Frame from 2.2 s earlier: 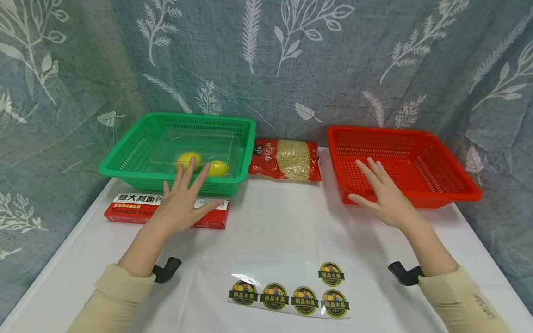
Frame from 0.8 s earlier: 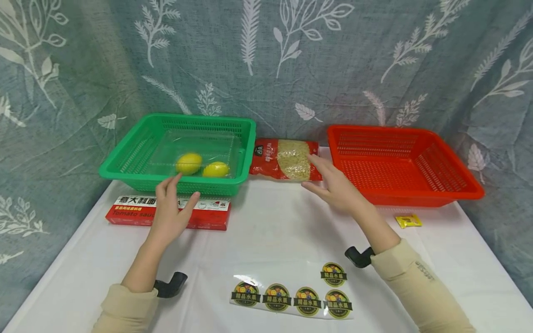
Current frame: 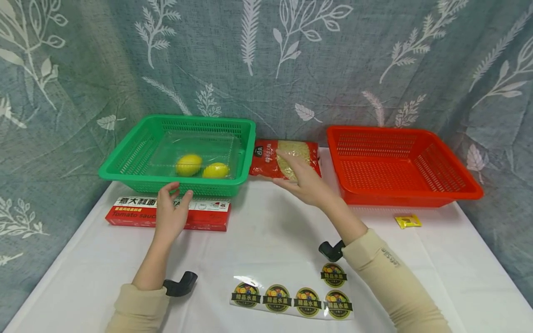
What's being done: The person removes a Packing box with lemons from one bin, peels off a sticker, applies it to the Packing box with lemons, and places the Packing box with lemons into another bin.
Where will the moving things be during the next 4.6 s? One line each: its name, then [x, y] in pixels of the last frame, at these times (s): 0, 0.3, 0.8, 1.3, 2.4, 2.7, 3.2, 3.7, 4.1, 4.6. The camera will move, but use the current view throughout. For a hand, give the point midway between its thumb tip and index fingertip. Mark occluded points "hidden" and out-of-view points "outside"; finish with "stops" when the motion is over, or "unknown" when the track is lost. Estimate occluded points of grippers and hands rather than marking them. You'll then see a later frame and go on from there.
left hand: [177, 186] [174, 185] [173, 184] [169, 180] stops
right hand: [265, 166] [254, 167] [243, 165] [233, 168] [209, 164] [203, 165] [200, 160] [206, 155] stops

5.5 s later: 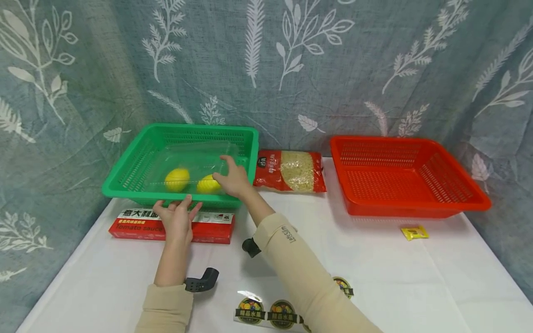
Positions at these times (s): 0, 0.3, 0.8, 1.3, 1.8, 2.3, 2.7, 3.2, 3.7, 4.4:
clear plastic box with two lemons: [188, 167] [190, 168] [192, 167] [196, 164] [201, 163] [202, 157] [207, 156] [217, 160] [237, 169] [267, 176]
right hand: [210, 164] [210, 166] [212, 165] [216, 164] [223, 162] [230, 156] [238, 154] [251, 157] [273, 164] [305, 176]

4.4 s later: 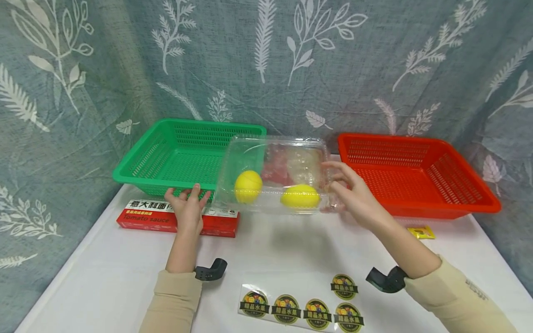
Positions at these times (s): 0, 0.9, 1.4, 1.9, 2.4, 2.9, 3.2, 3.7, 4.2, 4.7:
clear plastic box with two lemons: [276, 175] [302, 195] [305, 210] [302, 217] [299, 225] stops
right hand: [314, 176] [342, 198] [344, 213] [341, 221] [336, 227] [333, 226] [332, 225] [332, 224] [333, 223] [339, 228]

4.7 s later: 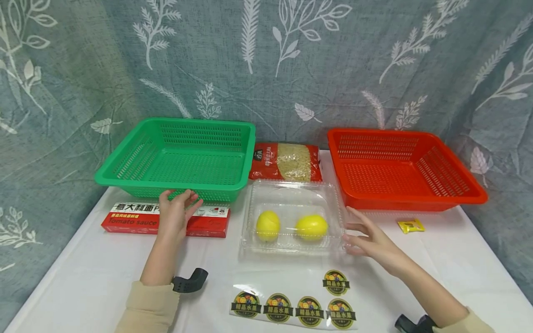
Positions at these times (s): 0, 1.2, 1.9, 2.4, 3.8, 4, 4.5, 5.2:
left hand: [174, 188] [235, 242] [272, 267] [288, 274] [299, 277] stops
right hand: [332, 221] [340, 256] [331, 261] [328, 264] [319, 266] [318, 267] [321, 274] [325, 267]

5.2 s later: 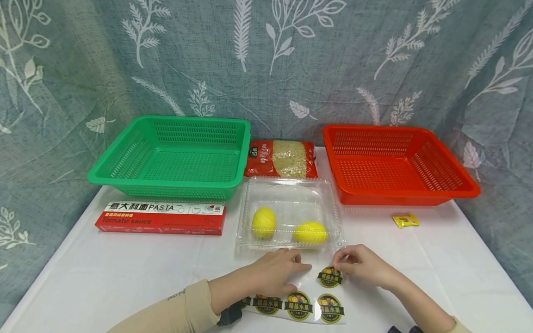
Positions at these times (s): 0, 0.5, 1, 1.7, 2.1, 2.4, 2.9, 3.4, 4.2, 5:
round black and gold fruit sticker: [330, 277] [338, 272] [343, 269] [340, 261] [332, 257] [327, 253] [320, 251] [313, 246] [303, 227] [297, 203]
left hand: [294, 276] [296, 272] [295, 269] [290, 267] [293, 257] [294, 249] [295, 243] [289, 239] [280, 223] [274, 202]
right hand: [321, 263] [331, 259] [335, 256] [332, 247] [324, 243] [319, 239] [312, 236] [308, 234] [303, 226] [299, 204]

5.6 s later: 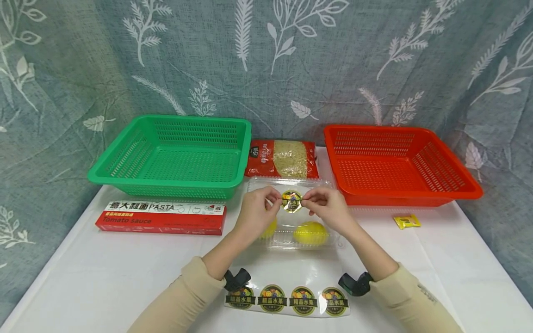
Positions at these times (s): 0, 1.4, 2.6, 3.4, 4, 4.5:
left hand: [271, 200] [271, 204] [264, 201] [249, 201] [246, 200] [244, 197]
right hand: [291, 202] [290, 204] [288, 204] [299, 201] [313, 201] [326, 200]

